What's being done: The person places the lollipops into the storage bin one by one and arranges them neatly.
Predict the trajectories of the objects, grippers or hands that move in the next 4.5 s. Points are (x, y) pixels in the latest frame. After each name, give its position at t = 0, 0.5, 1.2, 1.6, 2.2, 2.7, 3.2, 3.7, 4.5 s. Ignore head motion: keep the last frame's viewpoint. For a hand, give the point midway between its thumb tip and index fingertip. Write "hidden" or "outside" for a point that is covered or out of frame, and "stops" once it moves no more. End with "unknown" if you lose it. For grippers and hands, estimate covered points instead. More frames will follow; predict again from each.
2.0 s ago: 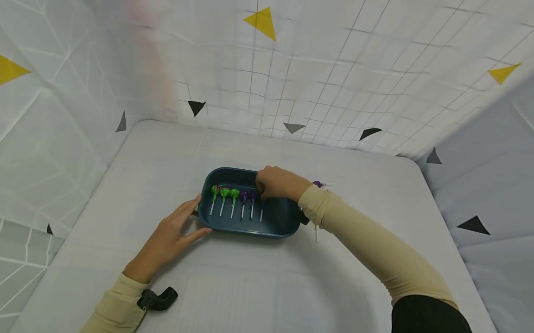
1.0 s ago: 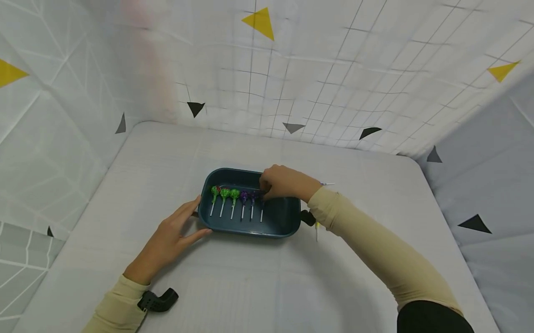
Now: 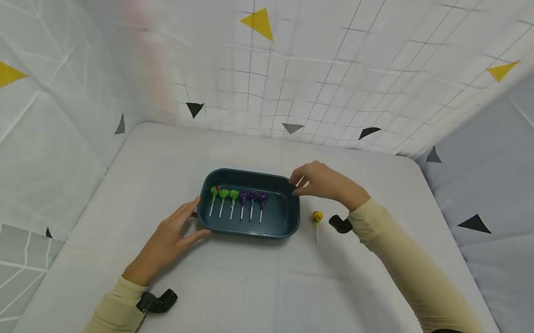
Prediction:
right hand: (298, 191) (317, 190) (324, 188) (322, 187) (322, 188) (319, 186) stops

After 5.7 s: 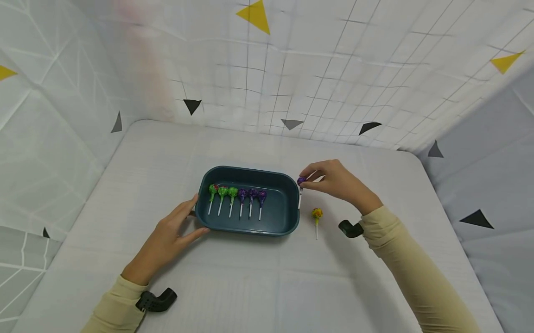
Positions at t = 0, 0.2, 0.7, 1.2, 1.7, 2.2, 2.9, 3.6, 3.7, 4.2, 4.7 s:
purple lollipop: (301, 187) (299, 187) (293, 188) (285, 191) (280, 193) (277, 196) (274, 199) (271, 200) stops
right hand: (306, 185) (303, 185) (297, 186) (289, 189) (284, 191) (281, 193) (277, 194) (276, 196) stops

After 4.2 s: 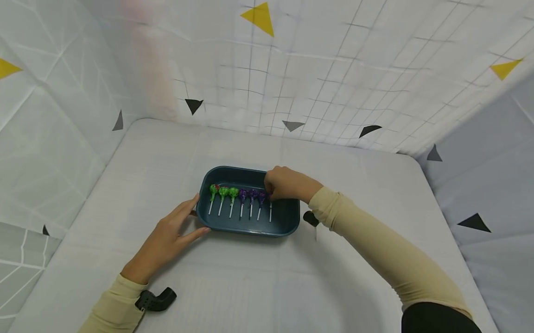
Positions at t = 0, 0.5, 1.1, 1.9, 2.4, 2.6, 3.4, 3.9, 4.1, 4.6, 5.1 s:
right hand: (275, 198) (275, 200) (278, 199) (299, 194) (316, 204) (321, 208) (321, 219) (321, 220) (321, 220) (320, 218) (320, 212)

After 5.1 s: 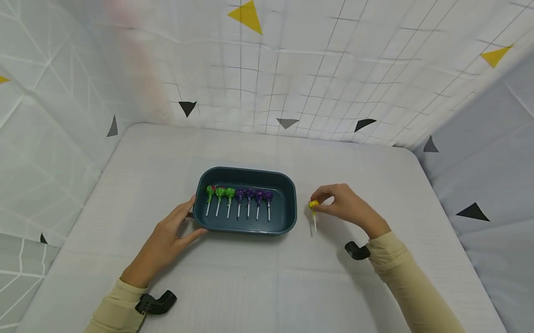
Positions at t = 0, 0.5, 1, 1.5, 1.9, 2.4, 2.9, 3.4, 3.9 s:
yellow lollipop: (314, 209) (311, 202) (307, 197) (301, 195) (294, 195) (286, 195) (281, 197) (276, 200) (278, 201)
right hand: (317, 208) (315, 200) (311, 195) (304, 193) (297, 193) (289, 193) (284, 194) stops

